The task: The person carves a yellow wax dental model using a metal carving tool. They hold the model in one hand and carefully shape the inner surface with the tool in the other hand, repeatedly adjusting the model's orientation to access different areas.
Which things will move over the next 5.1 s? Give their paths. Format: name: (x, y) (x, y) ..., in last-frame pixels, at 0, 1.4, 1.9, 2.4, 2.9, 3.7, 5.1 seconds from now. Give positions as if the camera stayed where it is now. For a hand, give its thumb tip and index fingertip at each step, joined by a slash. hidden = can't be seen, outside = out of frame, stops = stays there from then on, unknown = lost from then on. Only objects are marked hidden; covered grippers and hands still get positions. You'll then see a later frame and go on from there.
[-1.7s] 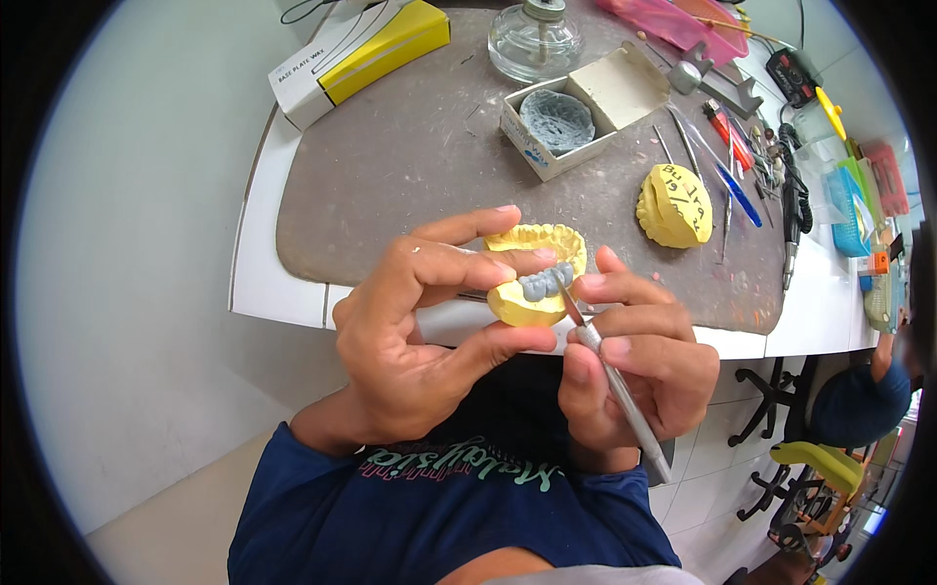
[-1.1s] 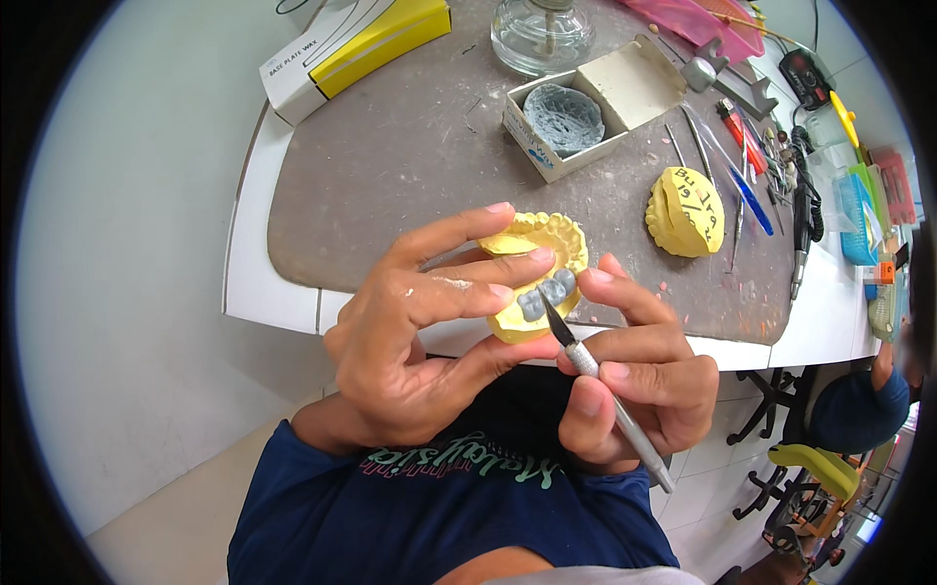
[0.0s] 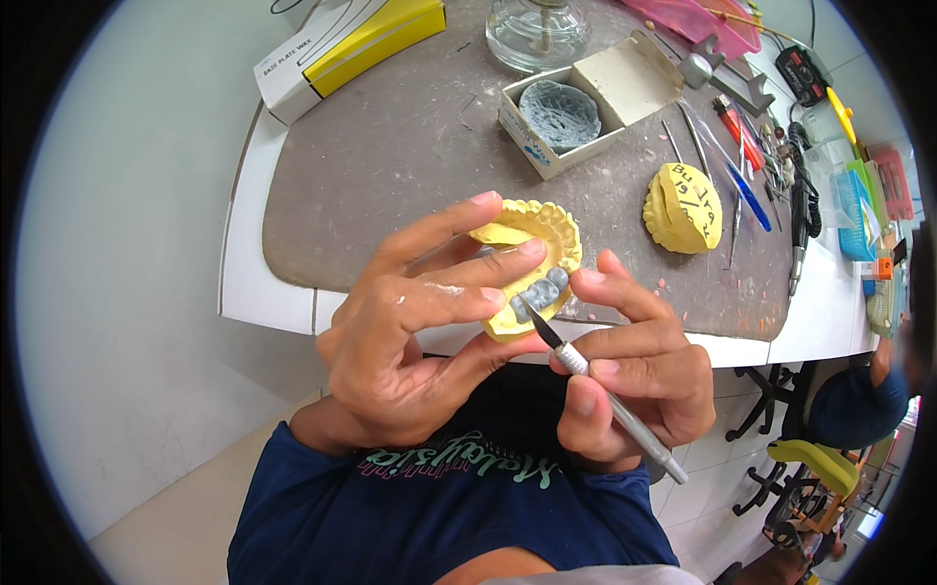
yellow dental model with gray wax teeth: (536, 266) (539, 280) (538, 276) (536, 272) (526, 281) (524, 259) (505, 267)
metal carving knife: (605, 393) (605, 386) (615, 380) (607, 387) (671, 399) (582, 412) (589, 406)
left hand: (538, 345)/(498, 290) (547, 354)/(492, 299) (541, 358)/(486, 298) (541, 346)/(494, 298) (520, 338)/(479, 247) (529, 358)/(462, 296) (487, 317)/(468, 219)
right hand: (554, 365)/(601, 363) (550, 367)/(600, 360) (552, 356)/(604, 351) (556, 363)/(602, 359) (695, 462)/(706, 322) (520, 364)/(577, 373) (556, 369)/(574, 357)

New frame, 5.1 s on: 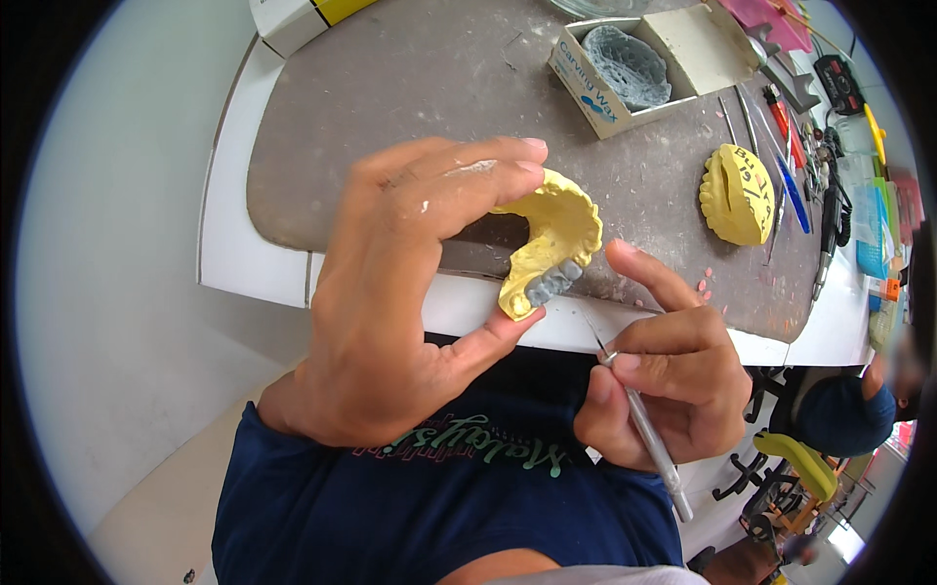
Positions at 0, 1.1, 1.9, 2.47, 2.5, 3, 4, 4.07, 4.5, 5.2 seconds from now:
yellow dental model with gray wax teeth: (550, 237) (569, 240) (571, 237) (553, 240) (552, 240) (550, 238) (554, 242) (553, 242) (553, 241) (523, 205)
metal carving knife: (635, 409) (620, 398) (620, 397) (619, 396) (619, 396) (621, 404) (624, 409) (624, 408) (623, 408) (833, 276)
left hand: (515, 292)/(519, 175) (518, 295)/(543, 230) (519, 296)/(545, 232) (504, 290)/(526, 209) (505, 289)/(524, 205) (523, 323)/(510, 162) (537, 343)/(506, 172) (536, 342)/(506, 172) (540, 343)/(502, 172) (538, 287)/(504, 127)
right hand: (599, 363)/(625, 352) (571, 355)/(607, 346) (570, 355)/(610, 350) (569, 352)/(609, 348) (567, 351)/(608, 348) (564, 355)/(608, 351) (564, 359)/(608, 353) (564, 361)/(607, 355) (564, 358)/(608, 353) (819, 190)/(827, 167)

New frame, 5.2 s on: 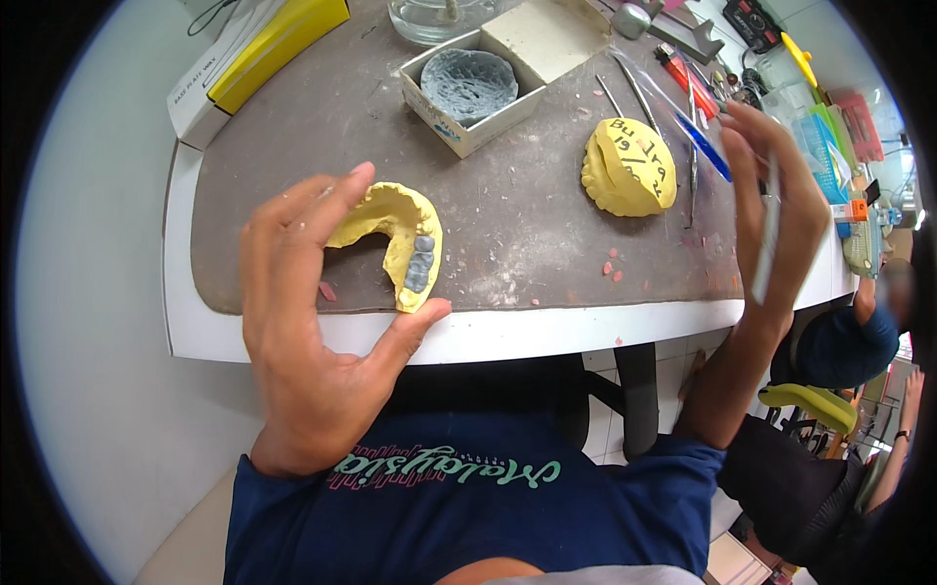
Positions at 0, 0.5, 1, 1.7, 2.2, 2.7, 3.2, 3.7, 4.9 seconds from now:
yellow dental model with gray wax teeth: (400, 237) (404, 252) (392, 248) (389, 260) (364, 252) (364, 252) (388, 255) (425, 271) (455, 281)
metal carving knife: (770, 219) (780, 309) (652, 362) (797, 280) (549, 432) (688, 406) (559, 392) (553, 387) (564, 383)
clear toothbrush with blue handle: (681, 117) (722, 154) (545, 310) (756, 135) (685, 144) stops
left hand: (440, 305)/(365, 175) (445, 345)/(381, 195) (423, 342)/(376, 199) (425, 327)/(388, 197) (450, 402)/(425, 339) (348, 391)/(256, 267) (417, 318)/(358, 211) (462, 341)/(444, 276) (469, 339)/(460, 253)
right hand: (732, 135)/(736, 109) (758, 227)/(751, 187) (596, 320)/(560, 279) (787, 200)/(783, 169) (515, 423)/(531, 408) (659, 427)/(683, 374) (490, 360)/(511, 329) (507, 353)/(532, 329) (507, 344)/(521, 327)

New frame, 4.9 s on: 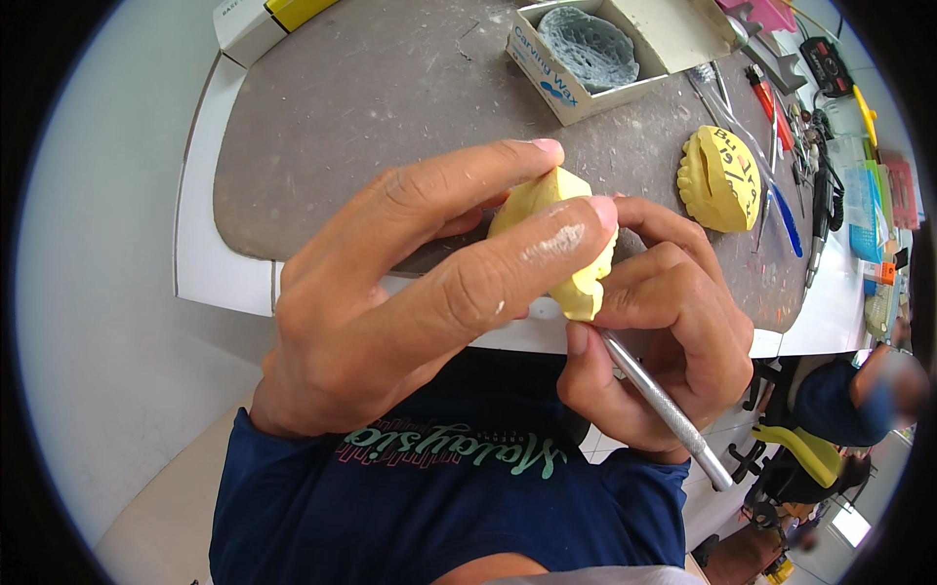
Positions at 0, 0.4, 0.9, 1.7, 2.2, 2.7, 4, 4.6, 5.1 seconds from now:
yellow dental model with gray wax teeth: (561, 240) (563, 254) (563, 252) (550, 179) (548, 202) (494, 166) (456, 157) stops
metal carving knife: (637, 376) (637, 378) (639, 385) (624, 371) (620, 373) (612, 375) (605, 352) (587, 349) (588, 347)
left hand: (545, 312)/(572, 209) (543, 318)/(567, 231) (543, 312)/(565, 223) (534, 280)/(547, 141) (532, 283)/(550, 166) (502, 292)/(450, 95) (509, 284)/(469, 95) unknown
right hand: (580, 324)/(603, 308) (583, 325)/(604, 315) (584, 337)/(604, 320) (562, 297)/(583, 276) (574, 302)/(588, 278) (572, 345)/(587, 322) (545, 291)/(577, 280) (533, 285)/(548, 279) (531, 290)/(549, 280)

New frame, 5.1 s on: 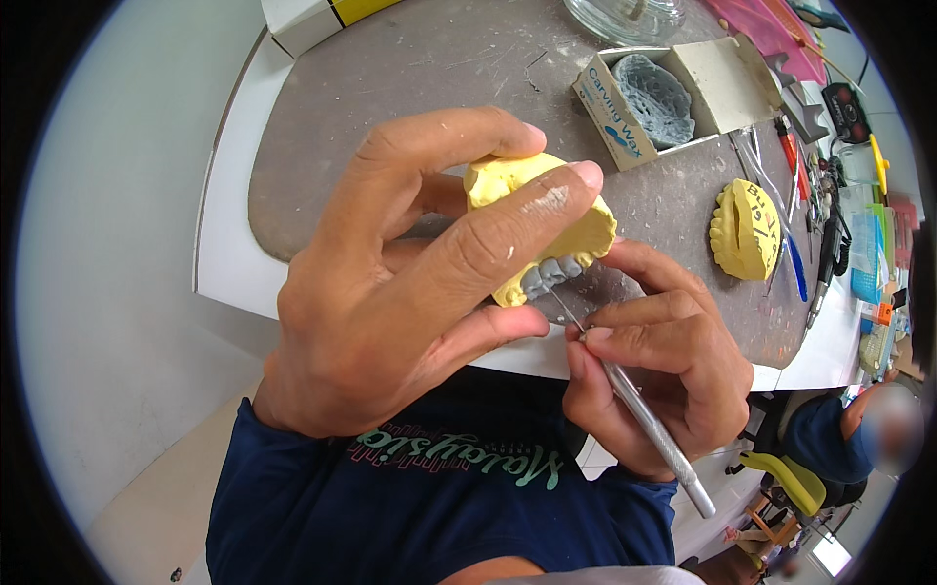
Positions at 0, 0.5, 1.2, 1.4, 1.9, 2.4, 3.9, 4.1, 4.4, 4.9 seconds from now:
yellow dental model with gray wax teeth: (543, 225) (540, 224) (542, 228) (542, 229) (539, 228) (534, 225) hidden (523, 222) stops
metal carving knife: (630, 395) (631, 395) (630, 396) (630, 396) (629, 395) (632, 401) (613, 397) stops

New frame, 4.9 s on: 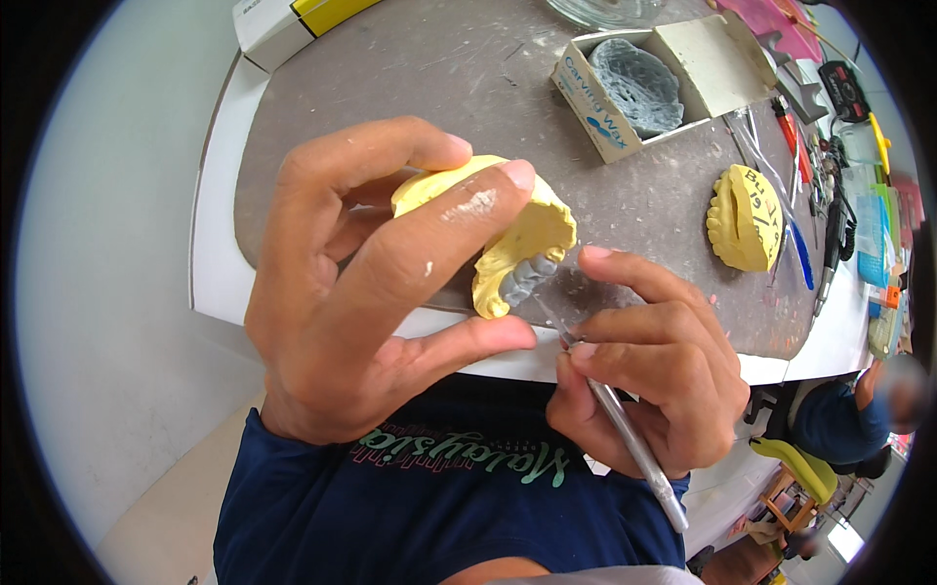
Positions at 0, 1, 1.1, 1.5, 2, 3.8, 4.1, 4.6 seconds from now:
yellow dental model with gray wax teeth: (498, 228) (500, 236) (498, 236) (502, 234) (501, 235) (527, 263) (523, 267) (517, 271)
metal carving knife: (609, 404) (805, 438) (755, 450) (735, 392) (838, 345) (628, 439) (621, 440) (617, 441)
clear toothbrush with blue handle: (780, 203) (825, 307) (722, 373) (629, 298) (837, 190) (814, 225) stops
left hand: (535, 348)/(499, 171) (517, 325)/(497, 154) (505, 321)/(497, 151) (510, 327)/(518, 141) (506, 319)/(516, 149) (502, 327)/(553, 220) (510, 324)/(547, 224) (511, 328)/(552, 255)
right hand: (569, 347)/(600, 347) (818, 338)/(838, 319) (725, 368)/(737, 354) (676, 338)/(674, 283) (845, 261)/(854, 231) (578, 382)/(616, 378) (573, 380)/(609, 382) (567, 376)/(601, 378)

